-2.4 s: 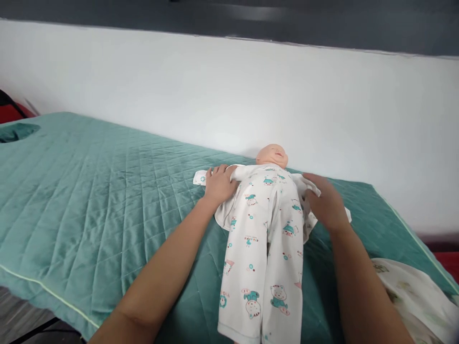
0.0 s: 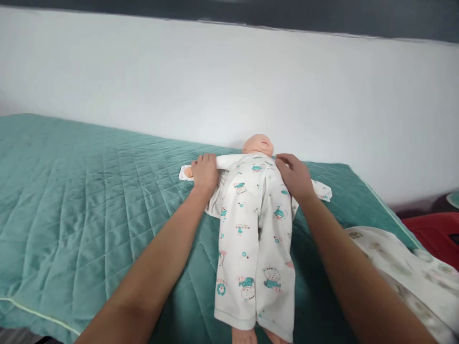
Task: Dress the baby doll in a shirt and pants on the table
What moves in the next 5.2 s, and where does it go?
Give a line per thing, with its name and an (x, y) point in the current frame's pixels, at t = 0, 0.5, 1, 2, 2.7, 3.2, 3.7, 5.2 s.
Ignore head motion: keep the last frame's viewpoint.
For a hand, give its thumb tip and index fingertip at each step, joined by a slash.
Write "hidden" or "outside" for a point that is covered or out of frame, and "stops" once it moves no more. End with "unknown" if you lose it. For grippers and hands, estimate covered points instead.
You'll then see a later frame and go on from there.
baby doll: (255, 172) (248, 175) (243, 174) (241, 174) (237, 166) (233, 161) (231, 163) (240, 176)
white pants with teal bear print: (255, 239) (255, 239) (255, 239) (255, 239) (255, 239) (255, 239) (255, 239) (243, 234)
white shirt with teal print: (217, 199) (288, 195) (288, 197) (284, 203) (283, 197) (277, 192) (279, 194) (292, 191)
left hand: (211, 163)/(214, 160) (212, 169)/(215, 159) (281, 173)/(277, 172) (284, 180)/(282, 180) (273, 173)/(275, 169) (264, 166)/(266, 164) (266, 169)/(268, 166) (249, 163)/(243, 165)
right hand: (277, 161)/(275, 157) (299, 179)/(293, 169) (296, 175)/(293, 171) (293, 175)/(290, 171) (304, 176)/(299, 173) (303, 176)/(301, 173) (306, 174)/(303, 168) (249, 188)/(256, 157)

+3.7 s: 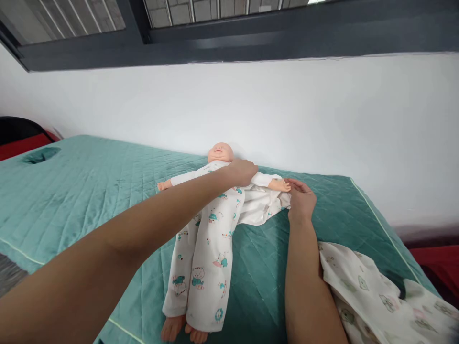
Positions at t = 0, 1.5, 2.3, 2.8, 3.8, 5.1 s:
baby doll: (217, 174) (227, 186) stops
white pants with teal bear print: (204, 248) (205, 235) (204, 237) (203, 251) (207, 256) (210, 255)
left hand: (245, 179)/(250, 177) (224, 174)/(220, 176) (227, 177)/(219, 185) (199, 185)/(191, 201) (197, 193)/(195, 205) (191, 210)/(187, 225)
right hand: (287, 185)/(287, 179) (221, 197)/(232, 169) (219, 193)/(222, 188) (221, 195)/(235, 202) (227, 220)/(236, 217) (234, 234)/(238, 231)

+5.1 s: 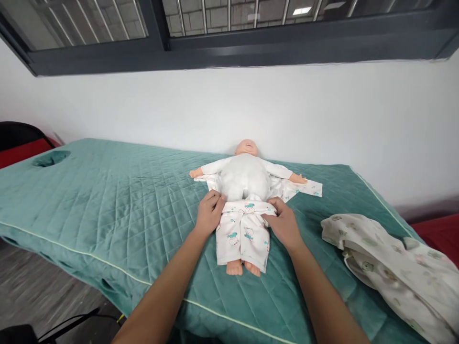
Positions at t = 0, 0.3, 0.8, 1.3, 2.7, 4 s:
white pants with teal bear print: (244, 233) (245, 233) (243, 237) (243, 295) (265, 264) (196, 220)
left hand: (224, 195)/(221, 209) (225, 235)/(223, 241) (226, 233)/(225, 231) (220, 278)/(201, 282) unknown
right hand: (263, 213)/(266, 211) (264, 216)/(263, 211) (252, 269)/(258, 245) (270, 285)/(271, 272) unknown

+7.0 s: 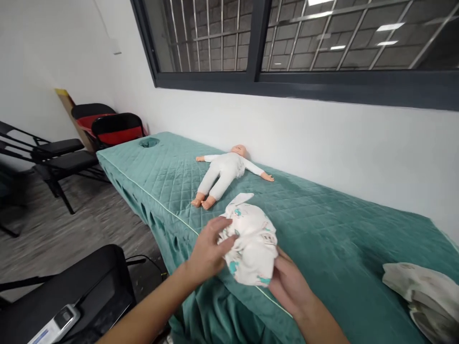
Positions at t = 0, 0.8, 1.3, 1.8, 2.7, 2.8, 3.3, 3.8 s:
white pants with teal bear print: (251, 256) (97, 287) (124, 297) stops
white shirt with teal print: (247, 222) (106, 277) (125, 289) stops
cream patterned baby shirt: (420, 287) (420, 287) (420, 287) (446, 310) (322, 230) stops
cream patterned baby pants: (437, 311) (437, 311) (437, 311) outside (307, 216) (307, 215) (298, 224) (302, 225)
left hand: (229, 244)/(236, 237) (95, 276)/(95, 275) unknown
right hand: (253, 249)/(241, 231) (357, 280)/(346, 273) (363, 285)/(359, 280) (423, 298)/(442, 298) (293, 221)/(284, 212) (284, 223)/(275, 215) (278, 227)/(278, 211) (290, 224)/(291, 220)

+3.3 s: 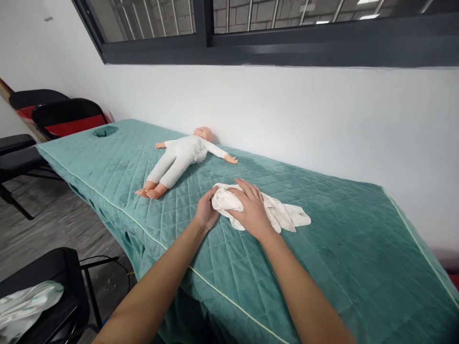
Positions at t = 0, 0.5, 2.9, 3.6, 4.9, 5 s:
cream patterned baby shirt: (265, 208) (265, 207) (235, 215) (231, 217) (279, 265) (272, 274)
cream patterned baby pants: (229, 201) (232, 201) (415, 304) outside (438, 340) (438, 340)
left hand: (219, 186)/(225, 186) (218, 186)/(224, 186) (217, 188)/(232, 190) (230, 183)/(228, 185) (208, 150)/(212, 153) (217, 162)/(210, 162)
right hand: (227, 207)/(227, 190) (237, 203)/(237, 198) outside (360, 285)/(363, 257) outside/(445, 216) (445, 234)/(404, 213)

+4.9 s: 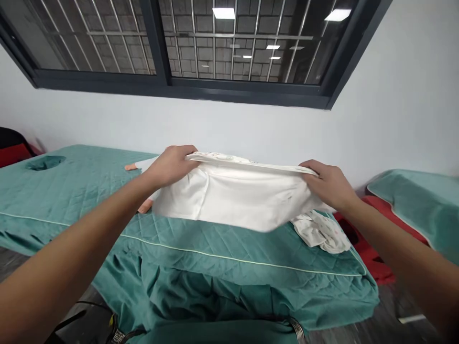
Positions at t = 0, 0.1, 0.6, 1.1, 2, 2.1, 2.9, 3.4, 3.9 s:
cream patterned baby shirt: (240, 194) (241, 205) (231, 220) (233, 207) (233, 193) (232, 194) (233, 194) (231, 193) (228, 191)
left hand: (197, 160)/(199, 162) (202, 167)/(196, 168) (219, 207)/(221, 205) (222, 191)/(217, 182) (223, 181)/(219, 174) (223, 181)/(219, 174) (222, 180)/(219, 177) (222, 189)/(217, 183) (189, 193)/(182, 189)
right hand: (306, 174)/(295, 171) (297, 177)/(289, 174) (242, 211)/(245, 202) (244, 196)/(252, 187) (242, 184)/(250, 178) (242, 183)/(250, 177) (242, 182)/(248, 178) (234, 190)/(242, 185) (223, 203)/(227, 193)

